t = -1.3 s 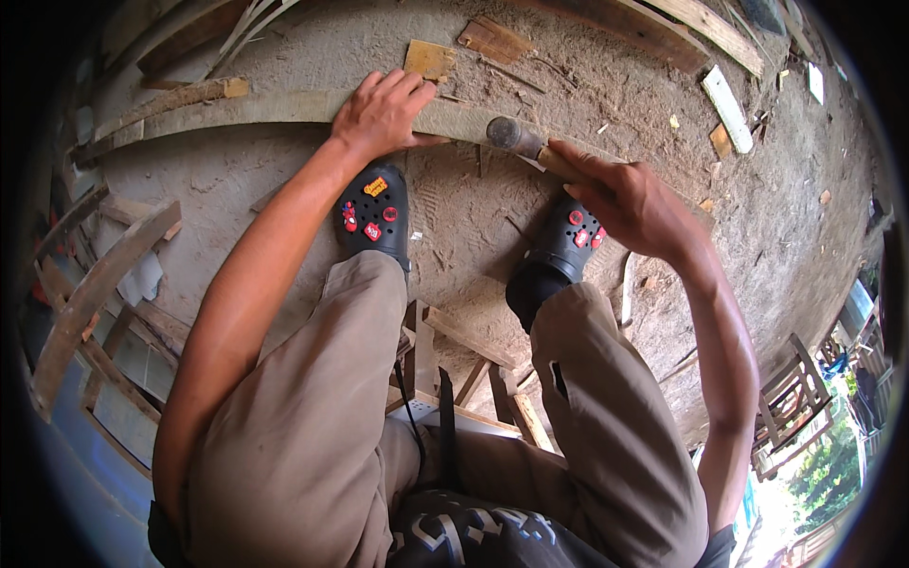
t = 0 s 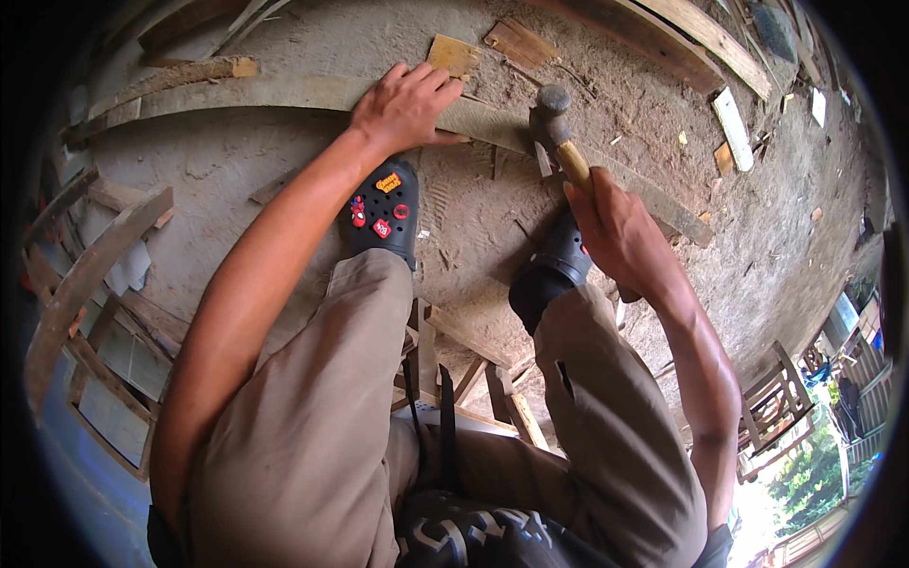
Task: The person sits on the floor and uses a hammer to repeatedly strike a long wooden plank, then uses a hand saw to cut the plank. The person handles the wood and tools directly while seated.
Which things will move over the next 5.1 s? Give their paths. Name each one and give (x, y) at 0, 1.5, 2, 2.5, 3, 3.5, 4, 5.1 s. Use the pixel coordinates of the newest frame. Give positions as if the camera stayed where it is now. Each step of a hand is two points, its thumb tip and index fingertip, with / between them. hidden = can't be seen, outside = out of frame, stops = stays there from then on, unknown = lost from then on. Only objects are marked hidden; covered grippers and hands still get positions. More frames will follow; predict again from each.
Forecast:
claw hammer with wooden handle: (571, 159) (630, 222) (622, 221) (597, 209) (524, 219) (315, 70) (328, 83) (314, 80)
long wooden plank with attached block: (398, 102) (429, 106) (396, 98) (396, 98) (300, 93) (291, 89) (301, 90) (309, 89)
left hand: (459, 137)/(452, 85) (475, 140)/(470, 91) (568, 179)/(580, 161) (500, 203)/(491, 200) (244, 45)/(242, 46) (257, 30)/(256, 36) stops
right hand: (572, 192)/(591, 206) (634, 251)/(631, 269) (618, 270)/(615, 267) (583, 235)/(597, 227) (536, 254)/(545, 217) (332, 90)/(352, 70) (348, 97)/(369, 79) (322, 95)/(355, 75)

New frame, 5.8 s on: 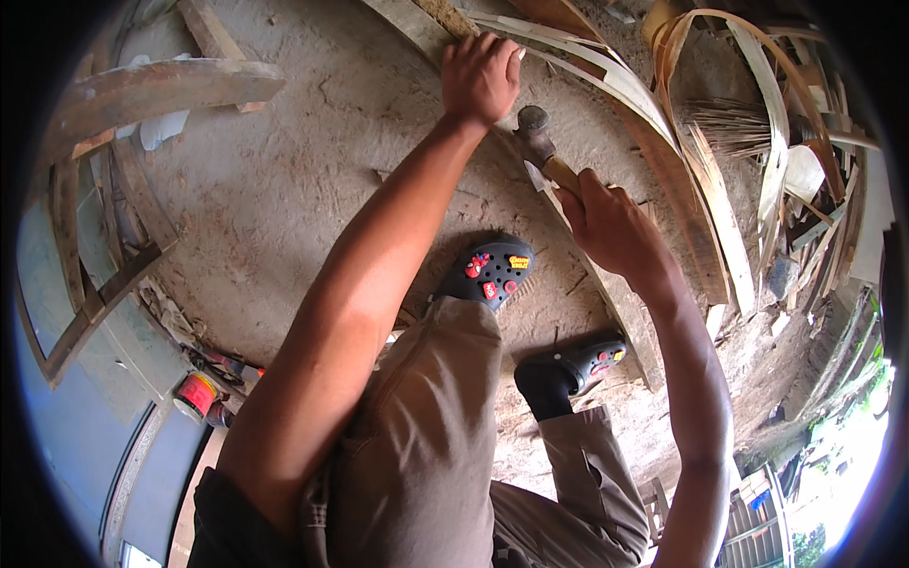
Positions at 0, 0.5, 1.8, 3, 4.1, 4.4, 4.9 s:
claw hammer with wooden handle: (557, 170) (579, 187) (551, 197) (604, 440) (651, 414) (653, 435) (599, 453)
long wooden plank with attached block: (511, 145) (508, 139) (512, 129) (716, 220) hidden (870, 276) (711, 263)
left hand: (517, 55)/(511, 52) (518, 50)/(510, 50) (516, 54)/(509, 55) (695, 244)/(730, 185) unknown
right hand: (564, 192)/(586, 196) (576, 218)/(591, 218) (537, 226)/(552, 220) (593, 437)/(585, 438) (659, 412)/(634, 402) (652, 436)/(642, 419) (596, 454)/(596, 448)

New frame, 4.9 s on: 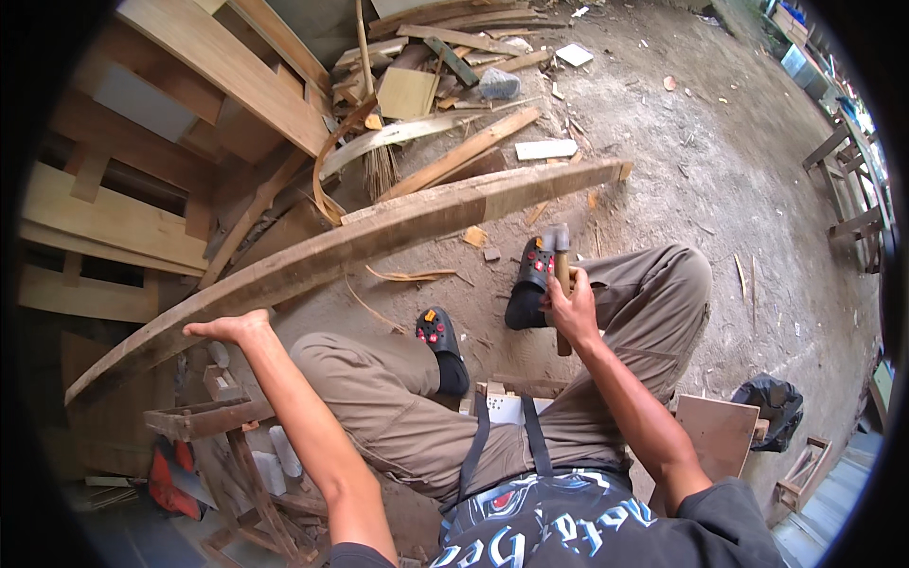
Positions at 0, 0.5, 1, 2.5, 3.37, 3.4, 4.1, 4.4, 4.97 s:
claw hammer with wooden handle: (561, 273) (540, 229) (516, 197) (544, 241) (554, 290) (556, 290) (539, 283) (535, 296) (532, 296)
long wooden plank with attached block: (334, 253) (331, 254) (316, 260) (331, 259) (318, 270) (321, 268) (322, 235) (315, 226) (325, 230)
left hand: (184, 329)/(201, 296) (190, 316)/(208, 298) (187, 322)/(213, 289) (187, 332)/(211, 293) (184, 359)/(199, 305) (183, 358)/(199, 305) (188, 304)/(216, 269) (200, 283)/(211, 264) (205, 280)/(217, 276)
right hand: (552, 276)/(559, 275) (530, 229)/(534, 226) (509, 206)/(516, 198) (532, 240)/(530, 238) (538, 290)/(542, 287) (539, 291)/(543, 291) (522, 291)/(531, 280) (517, 307)/(527, 297) (514, 308)/(524, 302)

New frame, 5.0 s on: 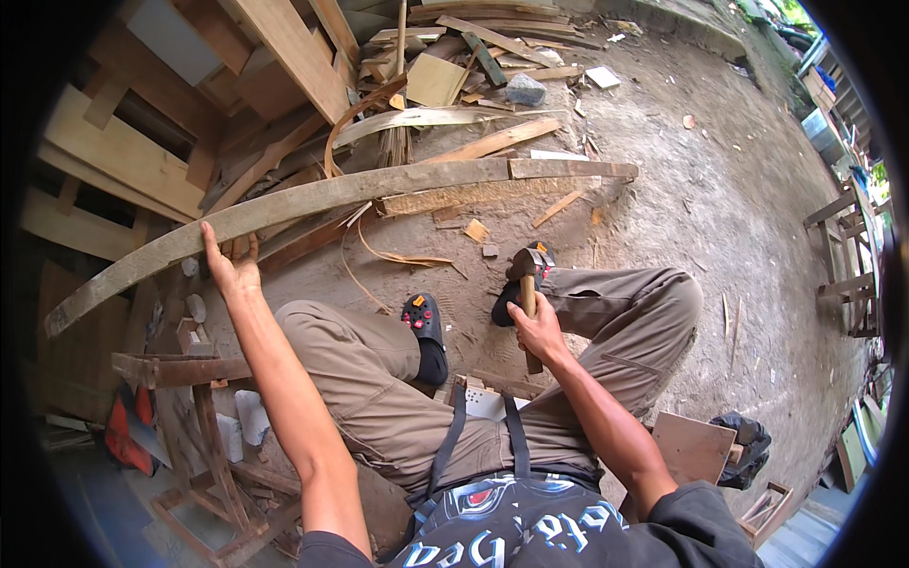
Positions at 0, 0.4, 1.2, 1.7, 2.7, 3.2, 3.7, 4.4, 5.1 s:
claw hammer with wooden handle: (528, 295) (531, 293) (542, 298) (520, 253) (527, 247) (516, 259) (522, 262) (532, 282) (529, 263)
long wooden plank with attached block: (334, 195) (350, 205) (366, 211) (351, 219) (376, 222) (408, 243) (388, 245) (370, 243) (336, 194)
left hand: (202, 222)/(214, 222) (190, 242)/(208, 232) (182, 263)/(205, 253) (199, 250)/(225, 255) (222, 223)/(240, 228) (224, 258)/(236, 270) (215, 268)/(226, 274) (176, 293)/(194, 253) (99, 257)/(132, 178)
right hand: (509, 304)/(519, 301) (517, 297)/(524, 300) (524, 301)/(532, 305) (526, 208)/(514, 233) (533, 203)/(526, 222) (521, 218)/(507, 226) (534, 223)/(513, 237) (560, 242)/(534, 250) (565, 223)/(536, 223)

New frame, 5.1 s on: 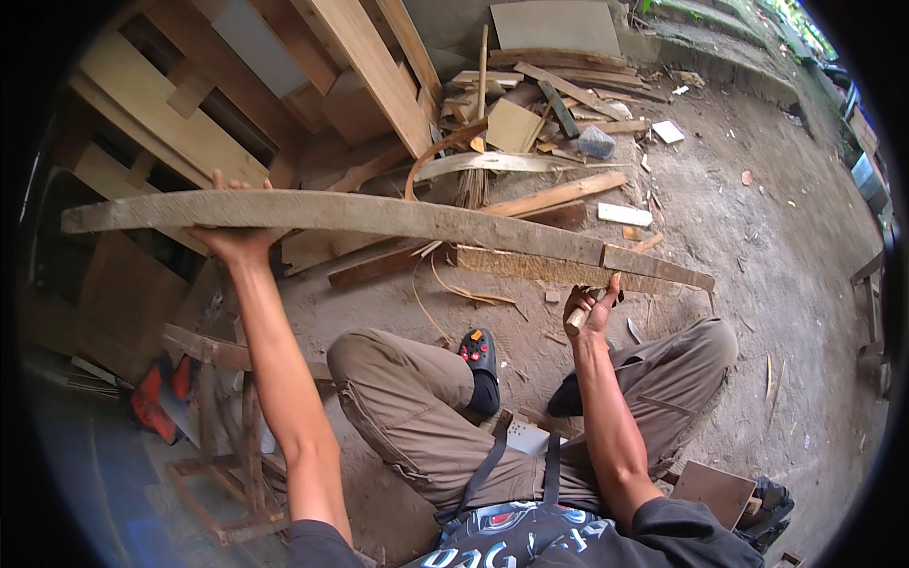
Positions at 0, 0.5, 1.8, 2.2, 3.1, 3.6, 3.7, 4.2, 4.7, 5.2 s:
claw hammer with wooden handle: (584, 310) (544, 302) (585, 327) (590, 326) (582, 368) (751, 282) (602, 265) (590, 287) (626, 319) (600, 330)
long wooden plank with attached block: (419, 223) (407, 233) (326, 45) (483, 82) (499, 239) (505, 236) (511, 239) (492, 268) (482, 276) (484, 312)
left hand: (181, 231)/(226, 171) (356, 241)/(372, 222) outside/(284, 5) (482, 114)/(440, 91) (513, 262)/(496, 219) (527, 263)/(505, 216) (535, 264)/(514, 215) (510, 274)/(491, 239) (510, 286)/(493, 251) (518, 324)/(510, 295)
right hand: (621, 275)/(594, 273) (582, 261)/(553, 263) (578, 309)/(572, 332) (578, 324)/(578, 332) (565, 371)/(571, 379) (639, 241)/(636, 250) (592, 294)/(596, 310) (569, 310)/(578, 328) (614, 308)/(605, 321) (590, 320)/(580, 333)

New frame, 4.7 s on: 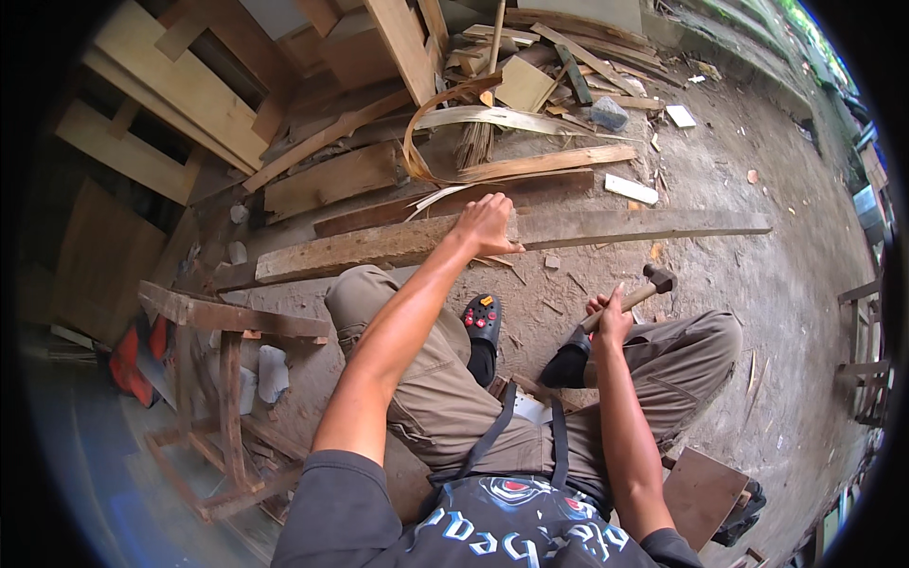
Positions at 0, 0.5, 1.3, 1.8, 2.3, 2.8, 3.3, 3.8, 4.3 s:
claw hammer with wooden handle: (632, 298) (600, 304) (586, 331) (581, 320) (577, 316) (578, 308) (608, 297) (629, 299) (618, 332)
long wooden plank with attached block: (490, 236) (485, 274) (494, 282) (483, 297) (471, 290) (458, 257) (437, 259) (456, 257) (502, 237)
left hand: (519, 250)/(504, 211) (519, 289)/(513, 258) (522, 294)/(513, 268) (388, 276)/(391, 304) (382, 269)/(381, 281) (296, 263)/(322, 236) (264, 280)/(303, 239) (203, 274)/(240, 221) (224, 220)/(252, 204)
right hand: (621, 285)/(610, 297) (591, 293)/(580, 305) (579, 317)/(565, 328) (569, 315)/(564, 329) (567, 307)/(559, 323) (579, 294)/(558, 303) (633, 271)/(609, 272) (641, 265)/(621, 270) (621, 305)/(614, 315)

